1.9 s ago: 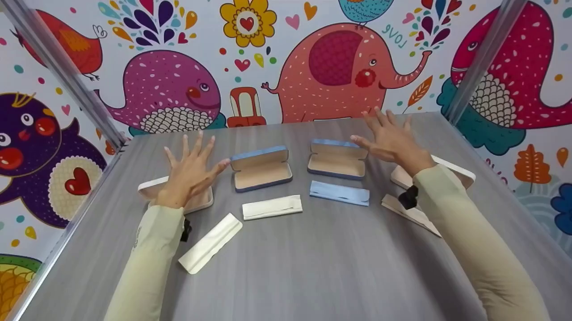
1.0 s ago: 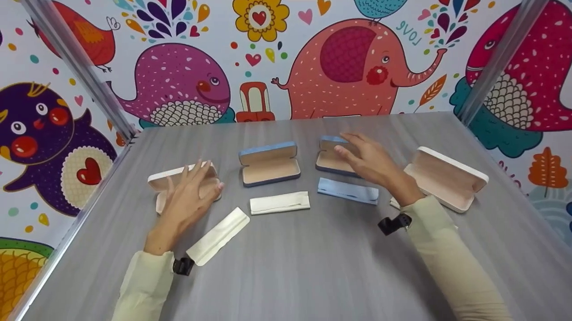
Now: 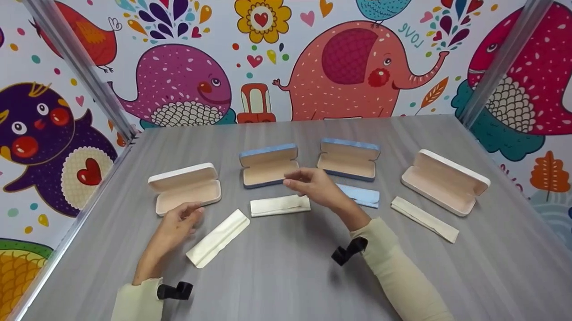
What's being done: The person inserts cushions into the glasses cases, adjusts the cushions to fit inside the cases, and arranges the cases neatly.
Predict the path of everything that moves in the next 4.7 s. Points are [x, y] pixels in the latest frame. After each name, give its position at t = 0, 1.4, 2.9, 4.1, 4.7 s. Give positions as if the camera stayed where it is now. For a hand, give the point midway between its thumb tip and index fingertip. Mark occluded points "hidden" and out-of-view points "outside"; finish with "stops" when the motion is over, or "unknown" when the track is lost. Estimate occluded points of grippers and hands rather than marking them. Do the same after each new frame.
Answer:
folded cream cloth: [218, 239] [219, 240] [207, 229] [196, 210] [189, 200]
left hand: [201, 211] [193, 250] [185, 244] [168, 215] [161, 205]
right hand: [284, 184] [235, 213] [231, 215] [219, 204] [214, 196]

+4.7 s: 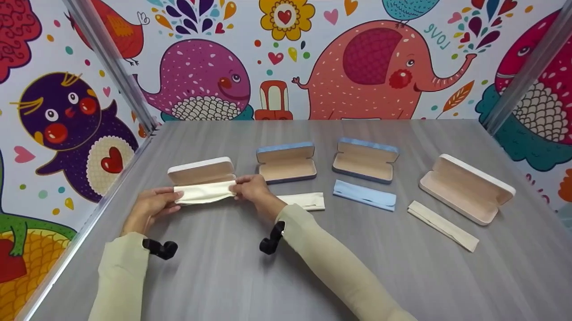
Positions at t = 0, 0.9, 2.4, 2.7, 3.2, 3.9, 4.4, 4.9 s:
left hand: [179, 196] [176, 196] [163, 184] [167, 178] [168, 177] [169, 179] stops
right hand: [230, 190] [227, 185] [231, 162] [227, 162] [227, 166] [225, 167] [227, 170] [228, 174]

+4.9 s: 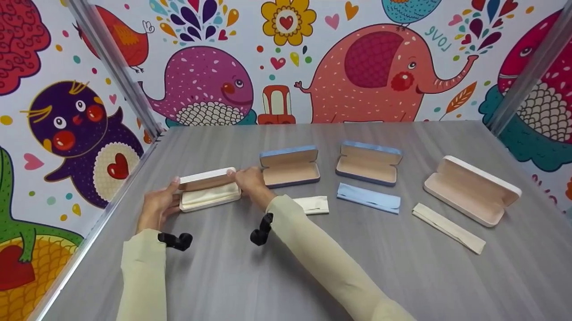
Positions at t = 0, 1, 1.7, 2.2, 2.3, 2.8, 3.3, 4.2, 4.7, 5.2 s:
left hand: [176, 187] [180, 190] [181, 194] [179, 197] [179, 197] [180, 198] [179, 200] stops
right hand: [232, 178] [231, 182] [232, 185] [232, 190] [232, 189] [235, 189] stops

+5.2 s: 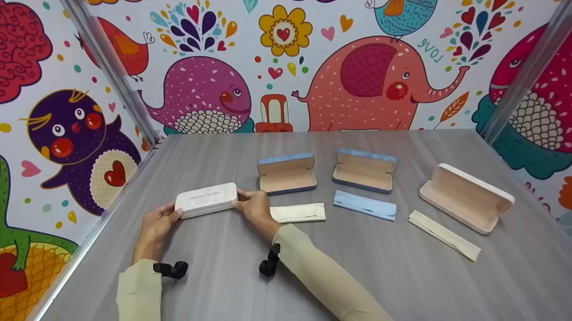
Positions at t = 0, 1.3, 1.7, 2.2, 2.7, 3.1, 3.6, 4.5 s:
left hand: [177, 211] [176, 197] [189, 191] [219, 191] [249, 190] [264, 193] [269, 195] [264, 204]
right hand: [232, 200] [230, 192] [237, 187] [260, 182] [285, 179] [299, 183] [310, 187] [316, 193]

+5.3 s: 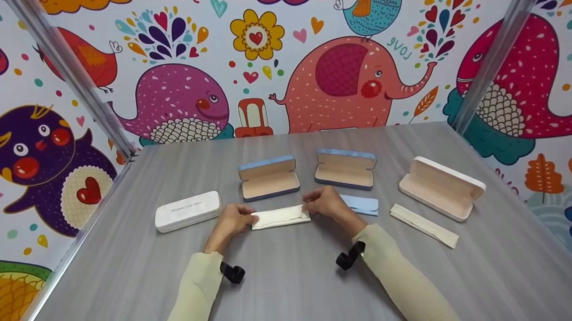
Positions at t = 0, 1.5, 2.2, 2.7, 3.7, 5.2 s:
folded cream cloth: [281, 217] [278, 207] [276, 209] [275, 208] [273, 195] [270, 184]
left hand: [256, 220] [255, 212] [256, 213] [253, 214] [250, 200] [247, 187]
right hand: [302, 208] [301, 200] [300, 202] [300, 204] [297, 191] [292, 179]

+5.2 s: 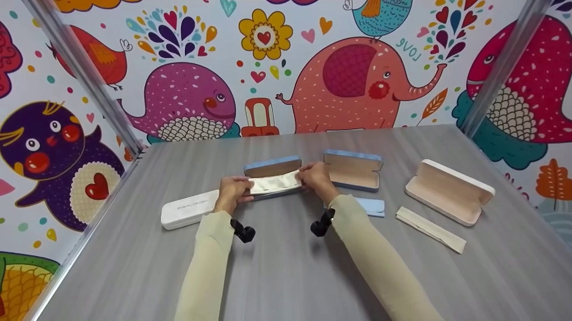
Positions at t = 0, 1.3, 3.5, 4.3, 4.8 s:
left hand: [252, 186] [240, 182] [246, 175] stops

